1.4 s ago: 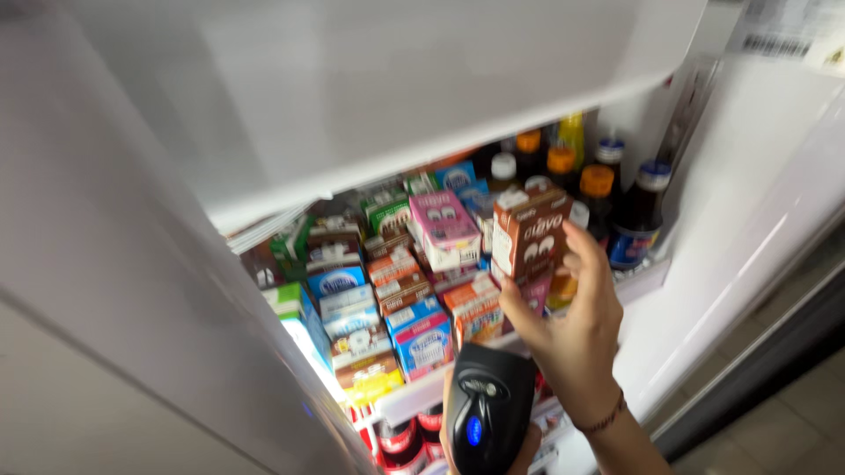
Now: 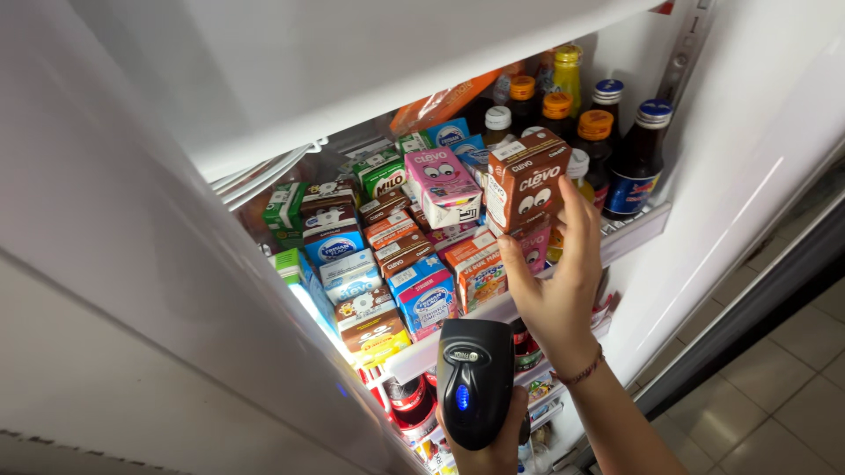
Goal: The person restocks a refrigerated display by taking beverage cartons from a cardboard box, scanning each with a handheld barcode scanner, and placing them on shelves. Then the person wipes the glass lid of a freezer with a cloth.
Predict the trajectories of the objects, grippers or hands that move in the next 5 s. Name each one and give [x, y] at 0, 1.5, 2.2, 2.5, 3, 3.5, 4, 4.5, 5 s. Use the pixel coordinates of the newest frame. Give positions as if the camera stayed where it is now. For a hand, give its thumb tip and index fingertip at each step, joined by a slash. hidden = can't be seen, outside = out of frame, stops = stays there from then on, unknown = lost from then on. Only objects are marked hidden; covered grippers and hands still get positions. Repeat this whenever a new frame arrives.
black handheld barcode scanner: [474, 380] outside outside outside outside outside outside outside outside
left hand: [524, 393]/[471, 370] outside outside outside outside outside outside outside outside
right hand: [507, 239]/[568, 179] outside outside outside outside outside outside outside outside

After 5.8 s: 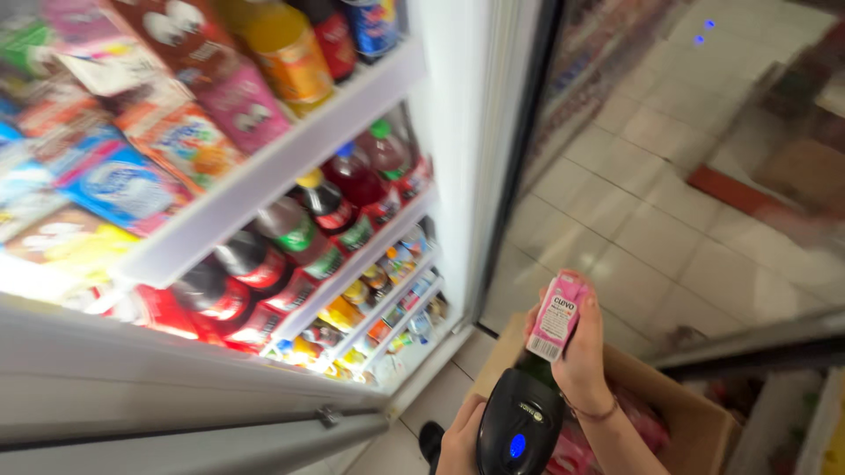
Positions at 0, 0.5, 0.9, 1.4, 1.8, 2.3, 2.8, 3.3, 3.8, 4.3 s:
black handheld barcode scanner: [519, 425] [473, 345] [417, 310] [383, 295] [392, 291] [377, 266] [397, 275] [400, 299] [372, 374] [448, 385]
pink Clevo drink carton: [557, 315] [399, 242] [253, 179] [31, 188] outside outside [11, 138] outside outside hidden
left hand: [495, 429]/[496, 404] [388, 346]/[385, 322] [310, 310]/[248, 245] [274, 298]/[230, 269] [281, 306]/[250, 273] [278, 282]/[261, 256] [271, 300]/[254, 269] [287, 313]/[272, 279] [273, 359]/[269, 329] [469, 389]/[455, 358]
right hand: [588, 293]/[560, 274] [415, 246]/[425, 180] [261, 228]/[285, 113] [95, 210]/[65, 134] [45, 211]/[5, 101] [64, 198]/[53, 146] [86, 198]/[61, 157] [76, 220]/[36, 158] [86, 248]/[82, 188] [496, 311]/[493, 318]

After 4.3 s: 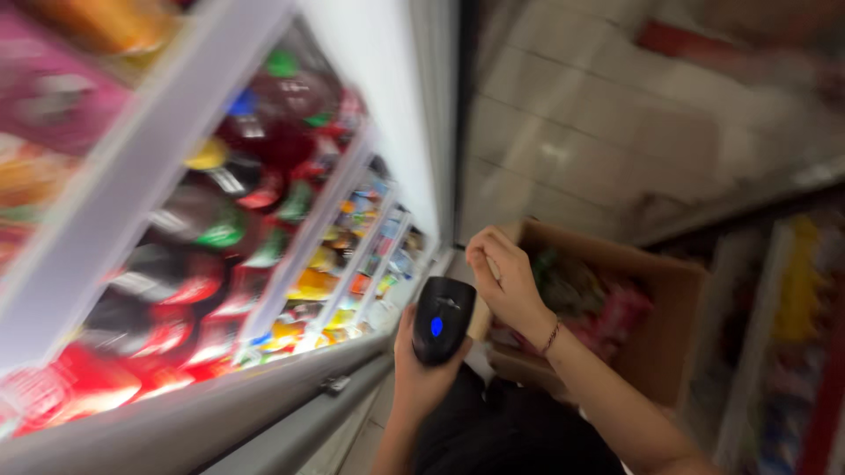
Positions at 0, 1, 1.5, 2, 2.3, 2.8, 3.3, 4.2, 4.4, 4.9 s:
black handheld barcode scanner: [441, 319] [513, 342] [513, 365] stops
open cardboard box: [594, 317] [594, 317] [582, 319] [579, 328] [581, 333] [572, 336] [586, 359] [579, 378] [580, 380] [595, 399]
glass refrigerator door: [634, 119] [634, 119] [634, 119] [634, 119] [634, 119] [634, 119] [634, 119] [634, 119] [690, 71] [665, 45]
left hand: [465, 340]/[442, 311] [549, 349]/[554, 325] [505, 253]/[497, 240] [506, 267]/[494, 261] [501, 280]/[488, 276] [503, 281]/[491, 269] [512, 300]/[501, 284] [695, 307]/[700, 279] [741, 292]/[713, 285] [739, 281]/[709, 275]
right hand: [473, 251]/[472, 258] [646, 387]/[654, 372] [580, 376]/[631, 407] [579, 399]/[633, 414] [587, 412]/[642, 411] [589, 413]/[630, 393] [601, 444]/[640, 425] [591, 454]/[641, 448] [597, 463]/[650, 457] [651, 441]/[716, 456]

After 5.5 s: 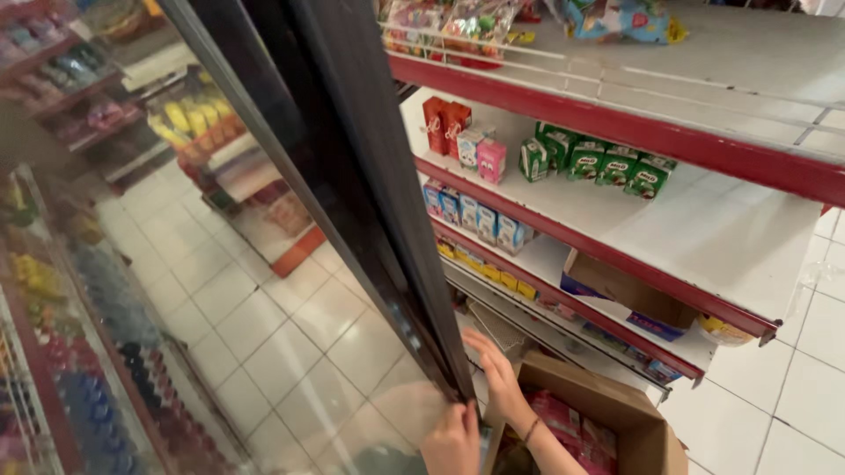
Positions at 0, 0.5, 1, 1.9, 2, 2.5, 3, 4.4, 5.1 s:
open cardboard box: [588, 429] [588, 429] [588, 429] [588, 429] [588, 429] [588, 429] outside outside outside
glass refrigerator door: [211, 264] [218, 309] [214, 364] [220, 403] [213, 417] [218, 445] [294, 452] [294, 452] outside
left hand: [472, 408]/[461, 417] [476, 404]/[470, 418] [476, 402]/[471, 409] [498, 434]/[492, 446] [498, 438]/[490, 453] [508, 460]/[491, 463] outside outside [542, 445]/[546, 414]
right hand: [482, 350]/[462, 337] [468, 364]/[448, 365] [473, 362]/[453, 359] [481, 380]/[463, 376] [477, 377]/[457, 377] [484, 375]/[461, 381] [599, 449]/[609, 415] outside outside

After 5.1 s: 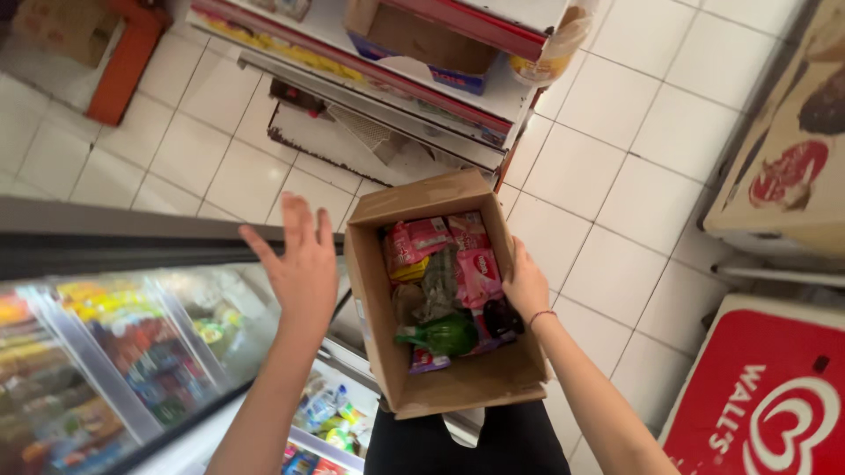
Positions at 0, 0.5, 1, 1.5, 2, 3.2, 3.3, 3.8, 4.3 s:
open cardboard box: [446, 293] [442, 302] [488, 319] [496, 327] [498, 344] [565, 390] [565, 390] [565, 390] [548, 341]
glass refrigerator door: [139, 330] [95, 319] [95, 327] [66, 346] [103, 397] outside outside outside outside
left hand: [313, 248]/[314, 216] [287, 237]/[281, 230] [295, 239]/[284, 229] [340, 275]/[325, 259] [356, 313]/[339, 292] outside outside outside [550, 403]/[506, 407]
right hand: [512, 271]/[516, 238] [516, 288]/[511, 252] [558, 273]/[551, 249] [541, 272]/[551, 232] [451, 378]/[456, 335] outside outside outside [582, 291]/[567, 258]

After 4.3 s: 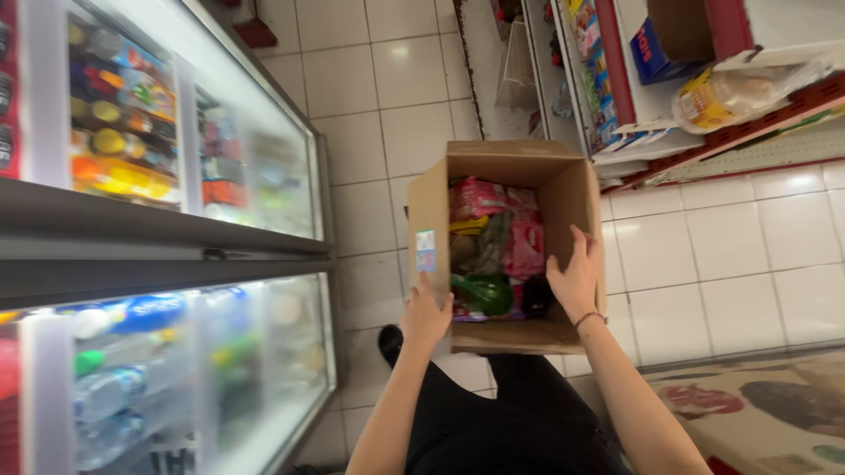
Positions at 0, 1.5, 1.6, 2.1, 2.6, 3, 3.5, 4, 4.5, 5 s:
open cardboard box: [506, 248] [466, 230] [448, 224] [376, 207] [374, 215] [374, 215] [374, 215] [374, 215] [374, 215] hidden
green spray bottle: [485, 293] [485, 293] [485, 293] [485, 293] [352, 259] [357, 257] [308, 370] outside outside outside
left hand: [448, 296]/[419, 271] [401, 281]/[384, 248] [385, 276]/[365, 246] [376, 309]/[356, 286] [399, 295]/[381, 280] [405, 290]/[385, 280] [360, 336]/[316, 342] outside outside outside
right hand: [553, 257]/[572, 225] [521, 257]/[554, 222] [503, 249]/[537, 215] [411, 264]/[400, 237] [368, 264]/[355, 234] [352, 240]/[362, 240] [342, 311]/[324, 328] outside outside outside

